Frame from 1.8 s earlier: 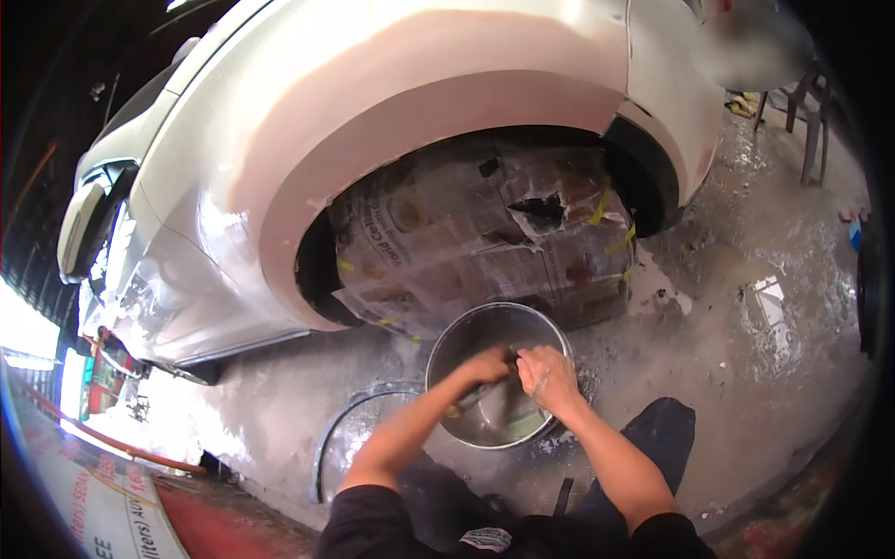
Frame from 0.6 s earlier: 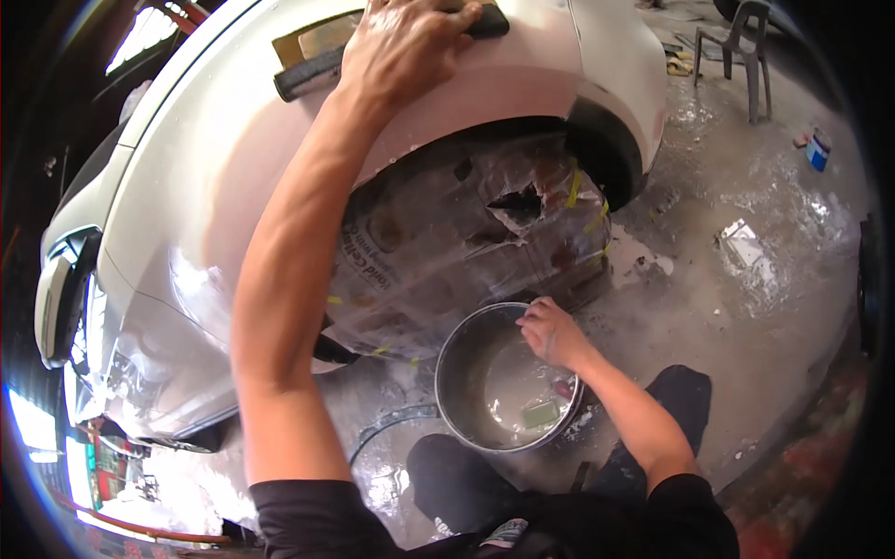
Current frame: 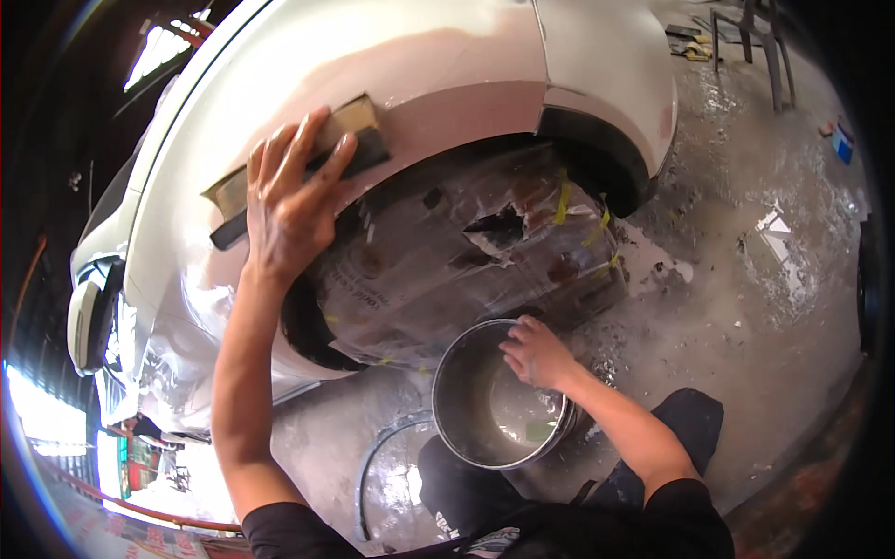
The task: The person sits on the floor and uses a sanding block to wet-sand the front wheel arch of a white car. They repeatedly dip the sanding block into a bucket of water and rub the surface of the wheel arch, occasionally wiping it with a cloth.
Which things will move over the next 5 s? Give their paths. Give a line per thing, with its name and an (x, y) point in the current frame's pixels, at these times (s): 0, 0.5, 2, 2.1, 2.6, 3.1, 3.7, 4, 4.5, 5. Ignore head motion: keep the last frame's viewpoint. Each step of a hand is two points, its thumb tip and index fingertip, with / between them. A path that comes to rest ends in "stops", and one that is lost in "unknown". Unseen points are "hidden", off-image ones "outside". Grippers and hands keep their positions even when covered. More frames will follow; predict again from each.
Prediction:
long sanding block: (296, 170) (363, 78) (317, 143) (363, 54) (380, 65) (329, 151) (392, 28) (373, 55) (365, 47) (486, 343)
left hand: (348, 153)/(375, 112) (404, 90)/(442, 52) (364, 139)/(394, 93) (421, 60)/(457, 24) (419, 85)/(456, 47) (381, 134)/(417, 94) (444, 38)/(474, 6) (423, 77)/(454, 39) (435, 61)/(454, 25) (518, 352)/(495, 314)

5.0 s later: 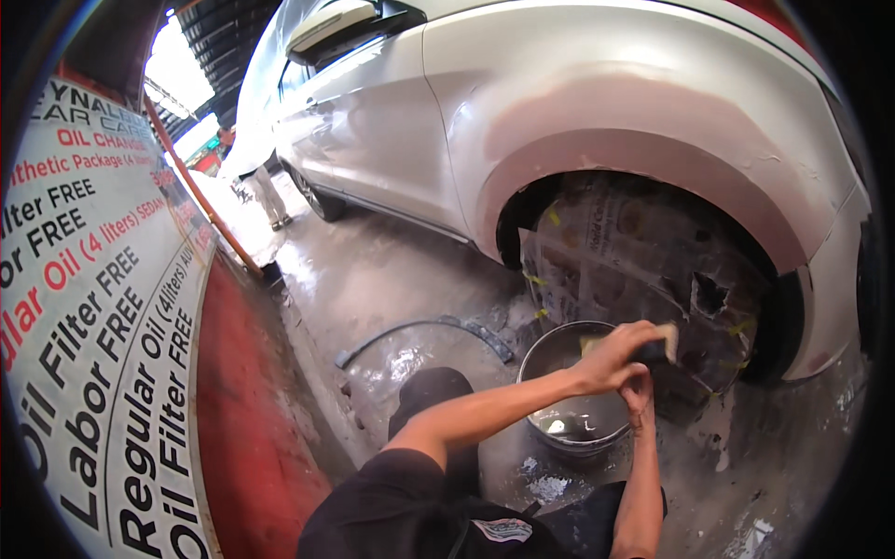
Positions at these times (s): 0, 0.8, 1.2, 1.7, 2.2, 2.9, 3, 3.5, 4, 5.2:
long sanding block: (632, 345) (612, 389) (616, 427) (646, 358) hidden hidden hidden (373, 232) (381, 289) (395, 307)
clear plastic sheet with red stripe: (266, 70) (266, 70) (266, 70) (266, 70) (266, 70) (266, 70) (266, 70) (310, 2) (319, 25) (425, 84)
left hand: (639, 372)/(657, 336) (506, 288)/(509, 293) (368, 289)/(369, 283) (301, 292)/(306, 306) (296, 228)/(296, 236) (301, 70)/(304, 70) (297, 58)/(300, 58) (298, 16)/(302, 11) (267, 42)/(272, 30) (366, 225)/(370, 232)
right hand: (612, 386)/(624, 359) (615, 386)/(610, 381) (612, 394)/(612, 407) (606, 340)/(628, 354) (540, 358)/(558, 360) (472, 294)/(499, 304) (450, 286)/(475, 298) (376, 219)/(388, 233) (382, 271)/(394, 301) (407, 282)/(442, 307)

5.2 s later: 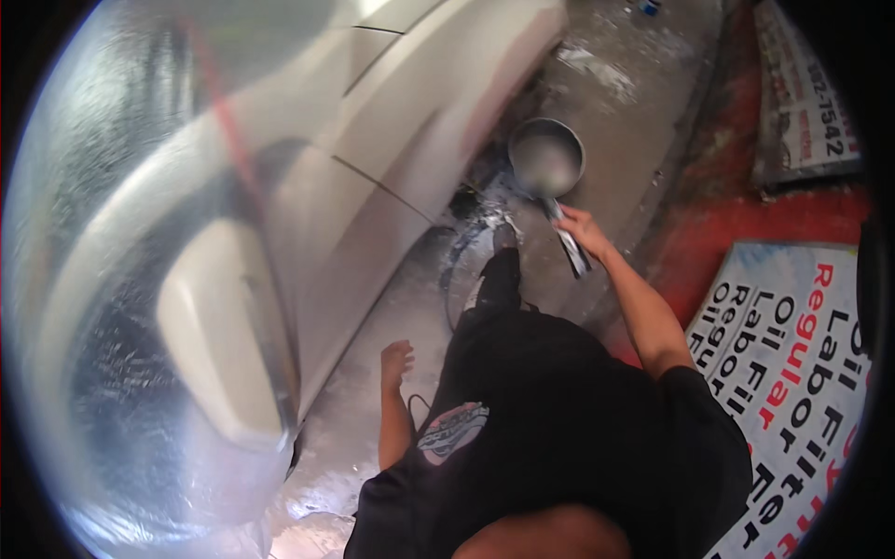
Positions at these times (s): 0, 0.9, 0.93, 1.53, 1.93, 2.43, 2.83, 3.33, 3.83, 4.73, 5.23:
long sanding block: (565, 235) (591, 121) (588, 118) (584, 120) (570, 124) (539, 153) (530, 165) (523, 165) (552, 91) (544, 21) (542, 7)
left hand: (405, 343)/(408, 341) (549, 208)/(545, 207) (551, 205)/(548, 205) (650, 164)/(647, 166) (624, 168)/(624, 163) (531, 157)/(509, 153) (520, 168)/(509, 177) (507, 179)/(496, 176) (497, 165)/(481, 162) (495, 167)/(485, 168) (489, 166)/(481, 167)
right hand: (557, 223)/(556, 209) (582, 117)/(577, 117) (581, 114)/(576, 114) (578, 119)/(571, 119) (560, 114)/(561, 130) (531, 144)/(532, 162) (532, 171)/(507, 167) (530, 181)/(522, 183) (556, 102)/(543, 87) (536, 26)/(535, 22) (532, 14)/(531, 9)

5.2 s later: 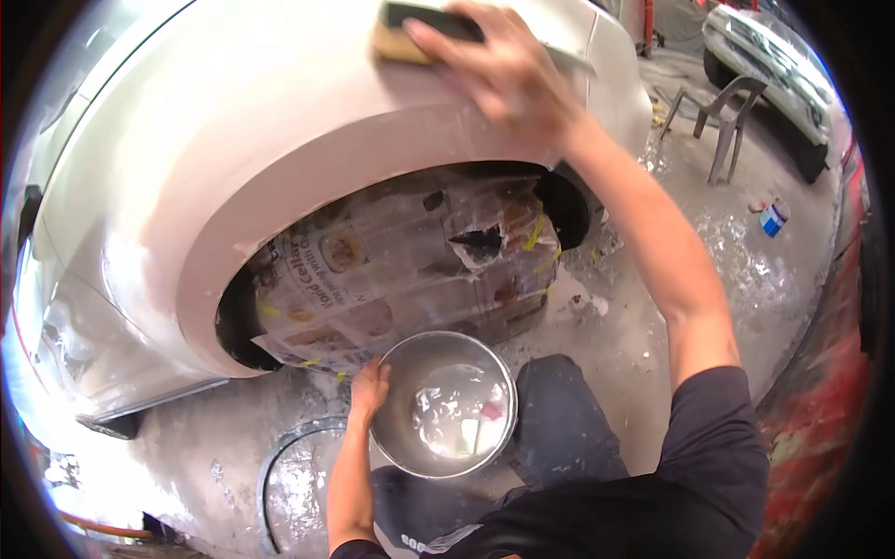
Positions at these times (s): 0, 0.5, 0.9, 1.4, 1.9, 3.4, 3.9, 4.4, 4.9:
long sanding block: (475, 42) (521, 89) (519, 107) (389, 28) (385, 124) (365, 119) (338, 61) (328, 133) (274, 89)
right hand: (452, 66)/(411, 35) (514, 112)/(478, 84) (510, 126)/(474, 102) (319, 53)/(269, 40) (379, 148)/(328, 146) (356, 135)/(300, 144) (247, 107)/(200, 103) (330, 152)/(273, 165) (220, 133)/(186, 128)

